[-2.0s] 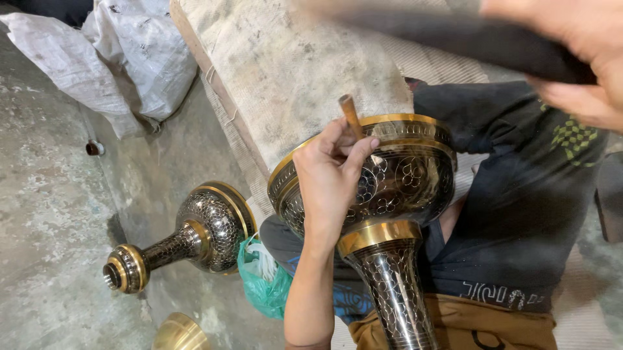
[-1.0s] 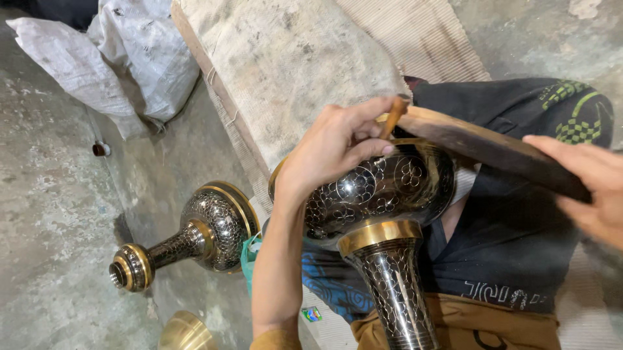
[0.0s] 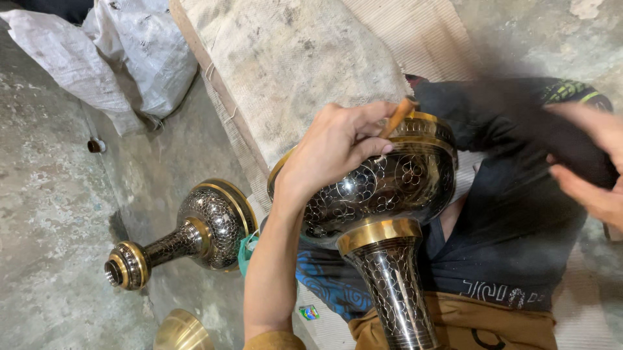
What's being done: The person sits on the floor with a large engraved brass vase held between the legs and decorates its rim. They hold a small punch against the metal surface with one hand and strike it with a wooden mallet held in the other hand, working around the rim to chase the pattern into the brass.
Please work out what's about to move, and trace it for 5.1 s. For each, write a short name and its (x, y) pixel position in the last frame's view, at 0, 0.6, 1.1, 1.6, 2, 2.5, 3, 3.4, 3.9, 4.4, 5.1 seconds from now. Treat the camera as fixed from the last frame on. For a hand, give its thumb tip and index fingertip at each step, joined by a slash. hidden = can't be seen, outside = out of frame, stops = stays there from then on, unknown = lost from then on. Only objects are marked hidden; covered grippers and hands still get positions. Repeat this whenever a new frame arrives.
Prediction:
small orange-brown metal punch: (396, 120) (366, 91) (439, 36) outside outside outside (250, 125) (268, 136) (281, 158) (283, 159) (274, 150)
dark flat wooden mallet: (545, 126) (501, 79) (596, 35) (609, 0) outside outside (508, 48) (511, 46) outside outside outside
large engraved black and brass vase: (375, 212) (375, 212) (375, 212) (375, 212) (375, 212) (375, 212) (388, 176) (401, 162) (410, 152) (417, 155) (410, 144)
left hand: (395, 144)/(400, 104) (376, 117)/(365, 79) (433, 77)/(440, 31) (450, 8)/outside outside outside (264, 136)/(258, 119) (283, 147)/(277, 136) (296, 159)/(291, 149) (298, 159)/(292, 154) (288, 147)/(281, 141)
right hand: (556, 165)/(551, 115) (556, 125)/(529, 64) (593, 128)/(619, 55) outside outside outside (484, 105)/(503, 72) (482, 72)/(489, 41) (465, 53)/outside (484, 53)/outside (488, 26)/outside

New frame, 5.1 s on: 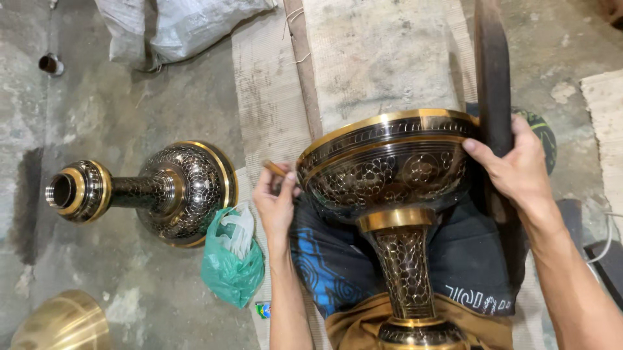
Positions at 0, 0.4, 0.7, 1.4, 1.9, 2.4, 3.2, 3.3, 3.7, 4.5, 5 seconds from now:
small orange-brown metal punch: (276, 170) (337, 141) (409, 105) (419, 103) (424, 101) (391, 105) (406, 100) (408, 100) (444, 115) (455, 132) (438, 110)
dark flat wooden mallet: (494, 102) (505, 155) (506, 163) (529, 138) (548, 84) (486, 86) (495, 128) (503, 114) (537, 152) (588, 172) (532, 129)
large engraved black and brass vase: (393, 202) (404, 177) stops
left hand: (290, 171)/(285, 164) (382, 150)/(378, 137) (414, 131)/(410, 89) (415, 132)/(427, 86) (418, 129)/(425, 91) (404, 122)/(390, 99) (416, 123)/(406, 84) (416, 123)/(410, 83) (431, 136)/(449, 106) (435, 149)/(451, 131) (429, 135)/(437, 104)
right hand: (466, 142)/(488, 122) (486, 197)/(500, 179) (502, 208)/(517, 182) (539, 193)/(540, 156) (553, 168)/(551, 140) (528, 91)/(522, 67) (528, 153)/(530, 147) (531, 157)/(534, 153) (540, 197)/(543, 174) (559, 218)/(566, 203) (576, 174)/(569, 158)

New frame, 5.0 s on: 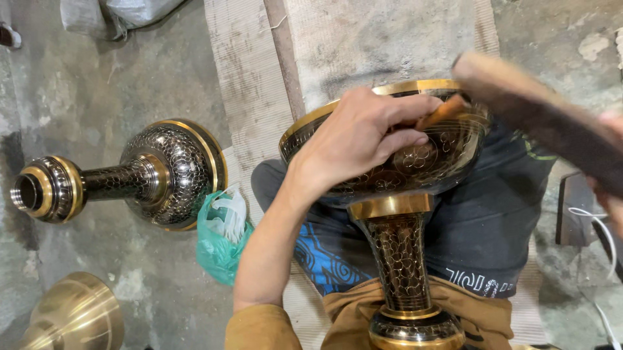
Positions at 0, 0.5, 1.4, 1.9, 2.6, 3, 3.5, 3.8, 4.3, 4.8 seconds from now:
small orange-brown metal punch: (441, 113) (401, 101) (407, 100) (425, 108) (457, 147) (447, 128) (452, 128) (434, 116) (394, 115) (374, 133)
dark flat wooden mallet: (550, 122) (551, 47) (529, 91) (521, 107) (544, 180) (523, 181) (563, 155) (556, 101) (528, 51) (498, 99)
left hand: (427, 141)/(441, 106) (410, 125)/(400, 90) (415, 126)/(408, 81) (418, 135)/(429, 88) (430, 161)/(458, 143) (429, 152)/(460, 120) (433, 150)/(458, 119) (426, 143)/(439, 104) (403, 136)/(392, 102) (392, 137)/(381, 131)
right hand: (585, 177)/(582, 159) (587, 104)/(572, 68) (559, 125)/(554, 105) (555, 154)/(558, 154) (559, 220)/(576, 213) (544, 225)/(560, 186) (582, 193)/(584, 186) (591, 162)/(593, 154) (577, 104)/(581, 95) (565, 83)/(570, 72)

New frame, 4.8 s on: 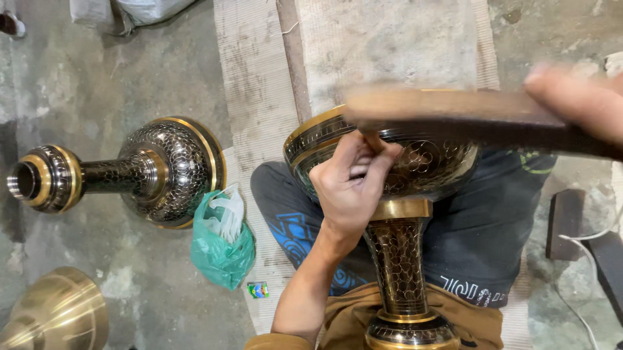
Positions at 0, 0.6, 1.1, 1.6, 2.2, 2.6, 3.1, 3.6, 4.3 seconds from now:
small orange-brown metal punch: (374, 142) (397, 121) (429, 129) (453, 150) (452, 154) (425, 138) (444, 143) (434, 137) (388, 149)
dark flat wooden mallet: (492, 119) (552, 78) (524, 143) (560, 184) (514, 208) (536, 214) (597, 210) (567, 157) (502, 134)
left hand: (391, 147)/(380, 140) (407, 141)/(398, 110) (420, 157)/(428, 123) (427, 172)/(453, 146) (423, 171)/(451, 149) (413, 163)/(429, 132) (422, 164)/(452, 133) (420, 162)/(435, 128) (394, 154)/(390, 136)
right hand: (554, 108)/(559, 98) (557, 144)/(560, 137) (555, 172)/(557, 166) (559, 220)/(566, 214) (539, 250)/(547, 220) (497, 263)/(508, 237) (530, 244)/(546, 218) (551, 211)/(561, 187) (553, 162)/(560, 139)

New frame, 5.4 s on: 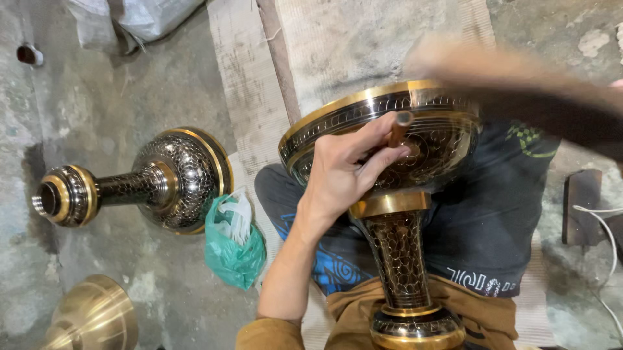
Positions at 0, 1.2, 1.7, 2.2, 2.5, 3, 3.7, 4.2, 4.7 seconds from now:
small orange-brown metal punch: (399, 130) (447, 178) (413, 138) (404, 152) (394, 152) (421, 159) (435, 120) (446, 91) (452, 100)
dark flat wooden mallet: (531, 94) (589, 221) (522, 178) (528, 162) (512, 166) (526, 175) (536, 192) (517, 174) (547, 141)
left hand: (399, 152)/(399, 111) (417, 186)/(452, 170) (407, 162)/(420, 122) (400, 168)/(406, 146) (404, 166)/(398, 142) (413, 177)/(417, 156) (422, 151)/(435, 128) (432, 122)/(462, 67) (432, 130)/(458, 90)
right hand: (569, 142)/(574, 117) (560, 234)/(579, 210) (574, 221)/(564, 177) (581, 207)/(582, 159) (579, 213)/(563, 158) (574, 210)/(579, 173) (544, 228)/(561, 204) (525, 215)/(545, 174) (543, 198)/(560, 154)

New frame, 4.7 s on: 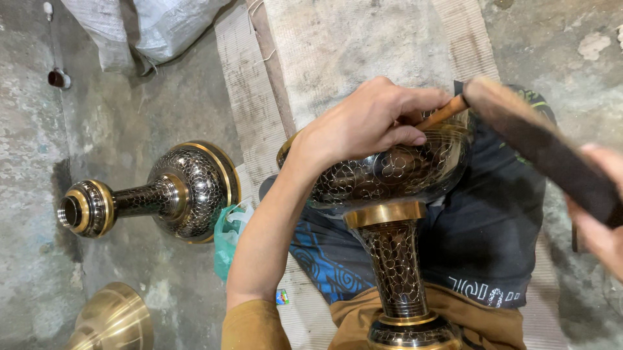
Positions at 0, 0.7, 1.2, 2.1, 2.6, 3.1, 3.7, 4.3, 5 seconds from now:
small orange-brown metal punch: (443, 114) (405, 101) (387, 113) (390, 100) (404, 106) (437, 124) (404, 107) (402, 103) (357, 128)
dark flat wooden mallet: (550, 151) (556, 49) (518, 71) (518, 74) (554, 58) (547, 151) (515, 179) (527, 93) (435, 69)
left hand: (425, 142)/(447, 105) (410, 128)/(404, 87) (401, 131)/(379, 105) (404, 123)/(389, 87) (408, 132)/(406, 93) (420, 150)/(439, 116) (405, 130)/(408, 79) (405, 133)/(399, 91) (378, 135)/(361, 124)
right hand: (548, 209)/(564, 164) (571, 117)/(579, 61) (568, 86)/(569, 27) (573, 93)/(573, 35) (587, 121)/(591, 64) (576, 202)/(591, 154) (551, 231)/(547, 176) (592, 132)/(580, 74) (534, 85)/(491, 28)

